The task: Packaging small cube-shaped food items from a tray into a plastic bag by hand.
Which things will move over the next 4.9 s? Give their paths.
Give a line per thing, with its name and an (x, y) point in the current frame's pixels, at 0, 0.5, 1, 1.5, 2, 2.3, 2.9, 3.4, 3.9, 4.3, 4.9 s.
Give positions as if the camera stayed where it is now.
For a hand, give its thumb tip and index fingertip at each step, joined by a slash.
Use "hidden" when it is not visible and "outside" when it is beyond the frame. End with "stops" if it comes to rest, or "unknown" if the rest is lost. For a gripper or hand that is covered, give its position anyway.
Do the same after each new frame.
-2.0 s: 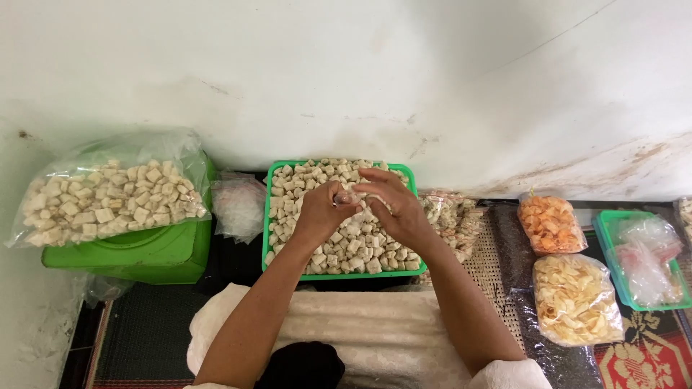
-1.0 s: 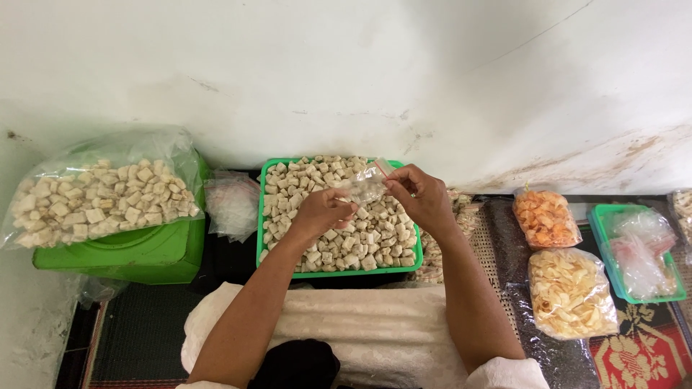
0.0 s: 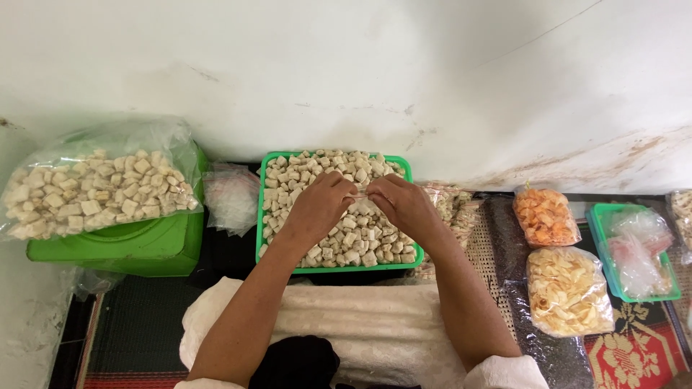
small clear zip bag with red seal: (362, 202) (362, 202) (348, 185) (347, 190) (351, 192) (352, 191) (351, 190) (360, 195) (360, 199) (359, 193) (351, 183)
left hand: (350, 197)/(353, 191) (349, 198)/(350, 197) (328, 181)/(333, 181) (329, 183)/(336, 185) (330, 185)/(336, 186) (333, 185)/(336, 186) (333, 187)/(336, 188) (344, 193)/(347, 193) (347, 192)/(349, 192) (346, 191)/(346, 191) (335, 184)/(336, 185)
right hand: (372, 195)/(367, 192) (374, 195)/(369, 192) (384, 193)/(375, 182) (371, 205)/(363, 191) (374, 203)/(365, 196) (367, 211)/(362, 197) (370, 200)/(364, 191) (373, 189)/(371, 172) (377, 191)/(363, 189) (394, 174)/(375, 172) (391, 195)/(387, 177)

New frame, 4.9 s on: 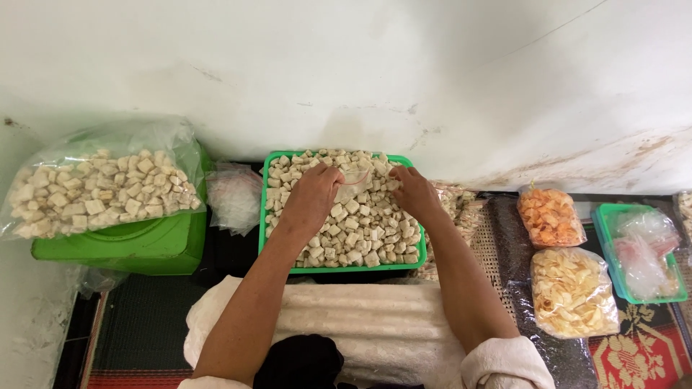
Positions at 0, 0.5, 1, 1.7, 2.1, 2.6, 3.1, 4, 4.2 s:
small clear zip bag with red seal: (354, 183) (353, 181) (364, 196) (364, 195) (365, 188) (367, 194) (368, 195) (365, 192) (366, 188)
left hand: (338, 183)/(339, 184) (336, 181)/(338, 183) (352, 196)/(353, 195) (353, 195)/(354, 196) (351, 193)/(351, 194) (357, 191)/(356, 192) (356, 197)/(353, 198) (350, 188)/(351, 186) (352, 189)/(351, 187)
right hand: (394, 195)/(390, 177) (393, 188)/(390, 176) (371, 190)/(366, 177) (373, 201)/(371, 190) (380, 200)/(376, 176) (370, 199)/(373, 194) (378, 191)/(371, 190) (365, 210)/(370, 184) (366, 203)/(373, 183)

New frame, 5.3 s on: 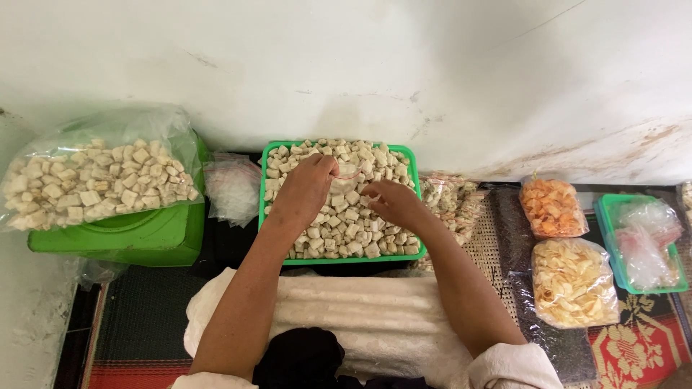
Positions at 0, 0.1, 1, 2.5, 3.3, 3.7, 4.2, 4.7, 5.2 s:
small clear zip bag with red seal: (345, 178) (345, 179) (361, 191) (352, 179) (358, 176) (362, 180) (353, 173) stops
left hand: (330, 177)/(333, 178) (332, 179)/(333, 180) (348, 183)/(350, 184) (339, 177)/(339, 178) (343, 179)/(344, 176) (348, 180)/(347, 181) (336, 174)/(337, 175) stops
right hand: (370, 205)/(363, 193) (365, 209)/(359, 198) (370, 179)/(363, 172) (382, 182)/(382, 177) (405, 168)/(399, 164) (389, 175)/(371, 166) (402, 174)/(394, 173) (381, 193)/(374, 186) (376, 197)/(374, 189)

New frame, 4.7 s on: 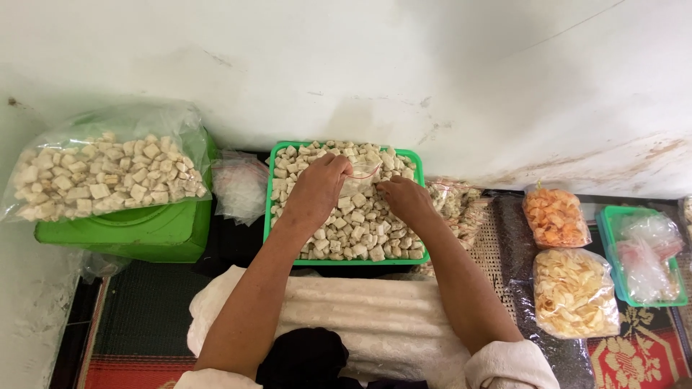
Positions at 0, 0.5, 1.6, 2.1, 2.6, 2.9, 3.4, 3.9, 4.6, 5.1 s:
small clear zip bag with red seal: (361, 176) (361, 178) (368, 191) (362, 175) (365, 174) (362, 176) (362, 176) (370, 188) (368, 178) (366, 178)
left hand: (345, 176)/(346, 176) (344, 175)/(347, 178) (360, 183)/(361, 184) (347, 173)/(347, 175) (346, 174)/(348, 176) (347, 174)/(345, 178) (344, 175)/(345, 177) (358, 183)/(359, 186) (353, 179)/(352, 180) (350, 176)/(350, 179)
right hand: (387, 196)/(380, 189) (382, 199)/(380, 192) (377, 182)/(369, 176) (394, 192)/(385, 189) (373, 201)/(373, 200) (375, 202)/(376, 200) (380, 198)/(380, 195) (377, 184)/(373, 174) (417, 165)/(404, 162) (398, 187)/(393, 188)

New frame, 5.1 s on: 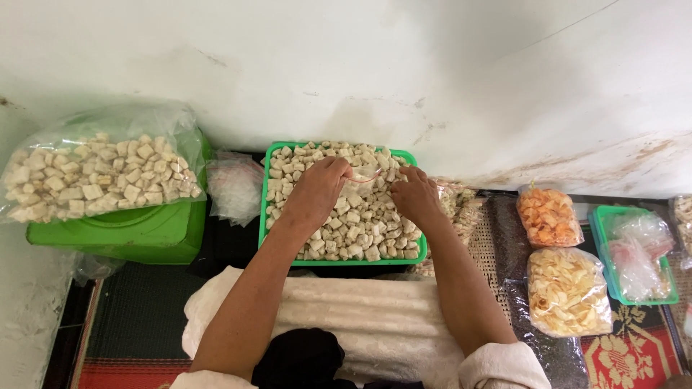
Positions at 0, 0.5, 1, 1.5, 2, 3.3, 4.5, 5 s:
small clear zip bag with red seal: (362, 178) (366, 180) (366, 181) (365, 180) (369, 193) (355, 178) (368, 191) (359, 179)
left hand: (346, 176)/(346, 180) (346, 177)/(348, 180) (347, 177)/(348, 179) (349, 180)/(348, 182) (355, 191)/(356, 190) (338, 174)/(340, 176) (353, 187)/(353, 187) (341, 177)/(343, 180)
right hand: (394, 188)/(389, 188) (391, 198)/(391, 195) (392, 199)/(390, 195) (396, 170)/(396, 162) (379, 184)/(376, 181) (366, 197)/(367, 195) (397, 182)/(376, 186) (386, 194)/(380, 193)

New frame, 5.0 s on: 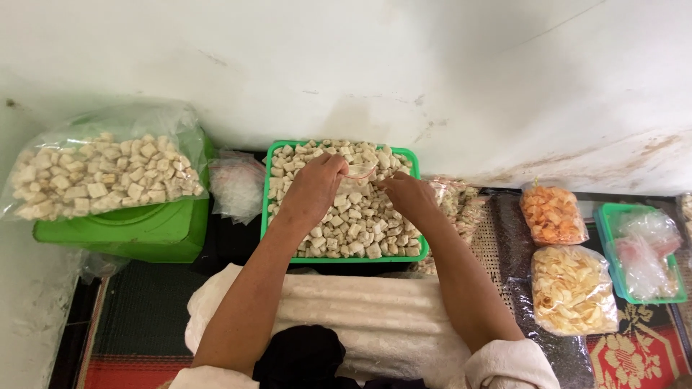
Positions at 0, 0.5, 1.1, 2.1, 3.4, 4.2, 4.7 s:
small clear zip bag with red seal: (358, 175) (356, 176) (357, 175) (357, 176) (368, 190) (371, 196) (388, 200)
left hand: (340, 174)/(342, 176) (339, 174)/(340, 175) (337, 173)/(341, 174) (338, 175)/(339, 177) (355, 188)/(357, 187) (367, 195)/(368, 165) (382, 186)/(381, 187)
right hand: (386, 190)/(381, 190) (381, 191)/(379, 189) (381, 191)/(376, 188) (383, 192)/(381, 188) (375, 184)/(369, 181) (377, 189)/(373, 182) (406, 193)/(401, 187)

